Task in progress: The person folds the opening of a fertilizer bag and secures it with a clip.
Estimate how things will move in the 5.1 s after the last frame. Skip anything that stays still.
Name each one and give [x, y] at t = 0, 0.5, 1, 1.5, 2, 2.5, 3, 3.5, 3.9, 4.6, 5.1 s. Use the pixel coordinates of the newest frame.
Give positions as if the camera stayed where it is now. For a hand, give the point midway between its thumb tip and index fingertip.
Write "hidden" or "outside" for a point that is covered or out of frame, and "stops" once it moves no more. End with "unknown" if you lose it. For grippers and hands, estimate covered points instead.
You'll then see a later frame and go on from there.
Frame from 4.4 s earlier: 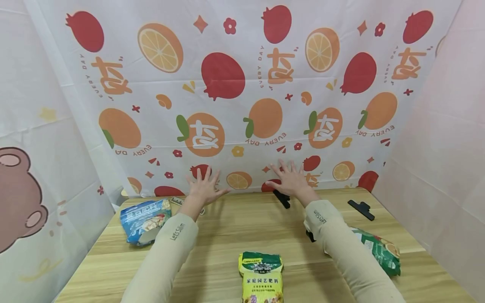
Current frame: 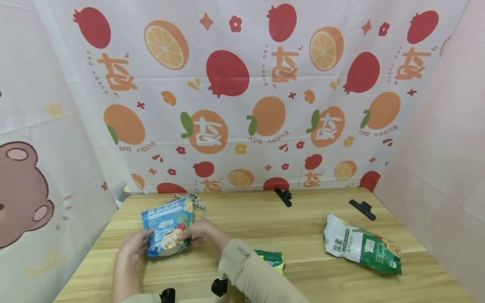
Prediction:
blue fertilizer bag: [168, 227] [170, 226] [173, 226] [172, 228] [171, 232] [165, 240] [165, 241] [168, 237] [172, 229] stops
right hand: [168, 235] [170, 236] [175, 234] [174, 238] [169, 240] [168, 245] [165, 243] [169, 238] [173, 230] [175, 208] [170, 217]

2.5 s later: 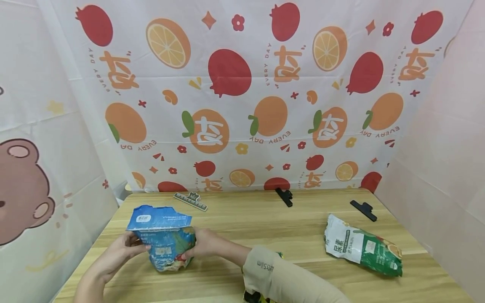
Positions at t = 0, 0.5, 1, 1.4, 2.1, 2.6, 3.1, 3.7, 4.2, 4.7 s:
blue fertilizer bag: [166, 239] [166, 240] [168, 236] [173, 228] [173, 228] [174, 230] stops
left hand: [135, 239] [135, 238] [138, 234] [143, 226] [133, 211] [141, 220] [139, 218] [139, 211] [140, 217] [144, 221]
right hand: [168, 244] [166, 243] [169, 237] [173, 230] [175, 207] [171, 217] [172, 214] [175, 208] [164, 216] [165, 219]

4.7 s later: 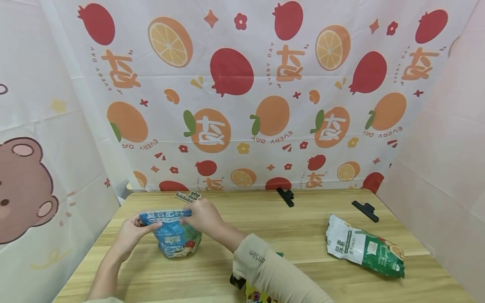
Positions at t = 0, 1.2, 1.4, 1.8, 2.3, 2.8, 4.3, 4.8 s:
left hand: [146, 221] [157, 225] [158, 225] [157, 227] [157, 228] [152, 226] [140, 228] [141, 228]
right hand: [166, 218] [162, 222] [163, 224] [163, 223] [164, 223] [169, 224] [181, 226] [182, 225]

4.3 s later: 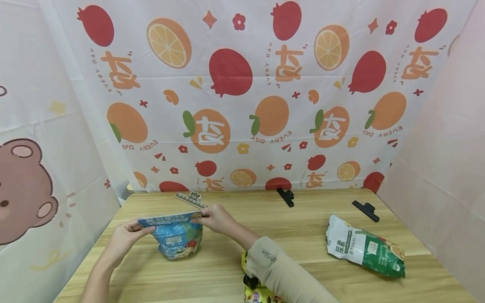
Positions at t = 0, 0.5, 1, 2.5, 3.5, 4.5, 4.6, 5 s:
blue fertilizer bag: [177, 236] [176, 236] [177, 235] [176, 236] [197, 227] [220, 218] [221, 217] [226, 215]
left hand: [140, 229] [141, 229] [140, 229] [140, 230] [165, 218] [190, 208] [192, 208] [198, 205]
right hand: [180, 226] [181, 226] [189, 214] [176, 221] [199, 209] [222, 202] [224, 201] [229, 199]

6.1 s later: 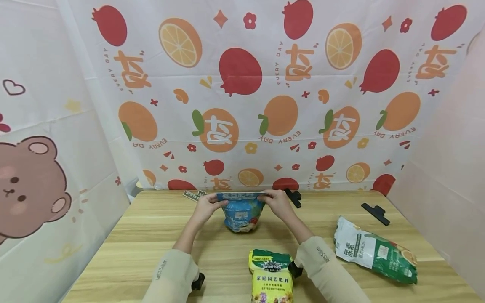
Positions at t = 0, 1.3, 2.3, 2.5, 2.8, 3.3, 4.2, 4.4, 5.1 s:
silver metal clip: [197, 196] [200, 200] [205, 215] [204, 216] [203, 218] [202, 210] [214, 171] [220, 172] [237, 181]
left hand: [213, 203] [199, 215] [185, 212] [184, 214] [184, 215] [183, 209] [193, 170] [200, 170] [218, 179]

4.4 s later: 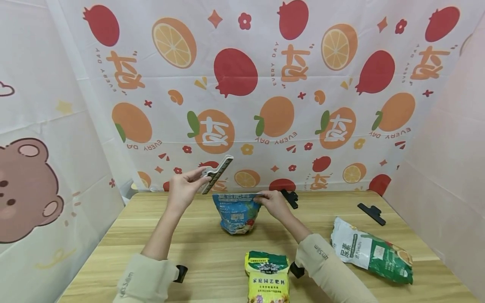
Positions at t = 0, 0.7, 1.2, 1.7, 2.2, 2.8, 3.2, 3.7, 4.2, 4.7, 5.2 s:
silver metal clip: [216, 174] [233, 183] [240, 192] [243, 194] [243, 195] [243, 196] [243, 195] [243, 195] [242, 195] [238, 195] [237, 195]
left hand: [195, 172] [214, 181] [222, 189] [226, 192] [227, 192] [228, 193] [230, 192] [230, 192] [228, 191] [214, 192] [210, 209]

